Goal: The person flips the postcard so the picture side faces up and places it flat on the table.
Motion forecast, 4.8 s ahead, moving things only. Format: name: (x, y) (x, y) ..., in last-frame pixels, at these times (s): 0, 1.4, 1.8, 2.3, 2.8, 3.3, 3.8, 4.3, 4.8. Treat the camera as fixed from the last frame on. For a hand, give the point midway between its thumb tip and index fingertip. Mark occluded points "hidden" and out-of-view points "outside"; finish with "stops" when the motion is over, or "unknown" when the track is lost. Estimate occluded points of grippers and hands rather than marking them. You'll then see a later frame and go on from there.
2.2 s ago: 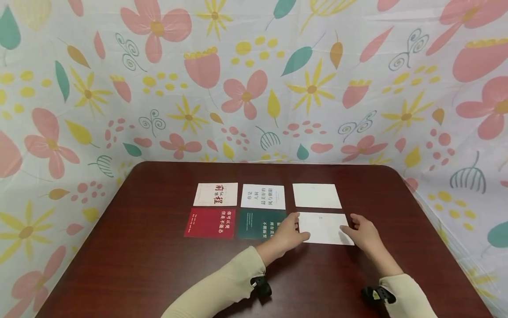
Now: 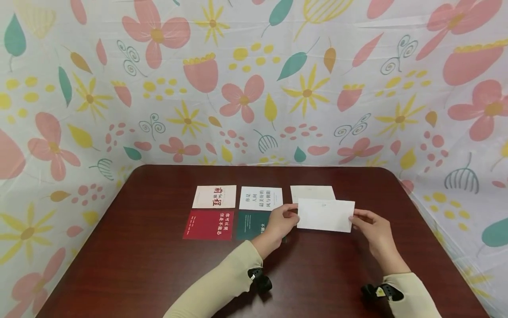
green postcard with white back: (325, 215) (320, 220) (319, 222) (320, 226) stops
left hand: (307, 212) (304, 215) (304, 219) (306, 223) (307, 226) (306, 223) (307, 209) (303, 197) (301, 196)
right hand: (357, 214) (353, 213) (351, 218) (351, 223) (351, 224) (352, 225) (352, 210) (346, 197) (343, 196)

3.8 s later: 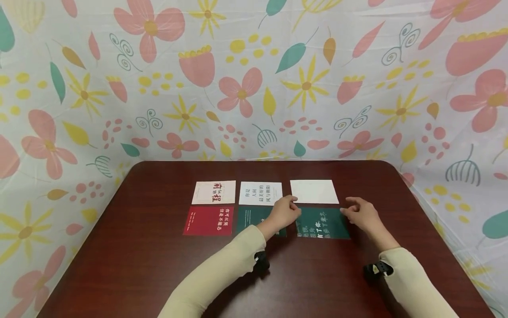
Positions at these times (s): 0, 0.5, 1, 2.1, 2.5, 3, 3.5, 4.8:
left hand: (307, 205) (302, 192) (301, 191) (300, 190) (300, 188) (303, 183) (302, 184) (301, 190)
right hand: (352, 204) (346, 191) (343, 191) (344, 191) (343, 185) (348, 184) (355, 181) (343, 190)

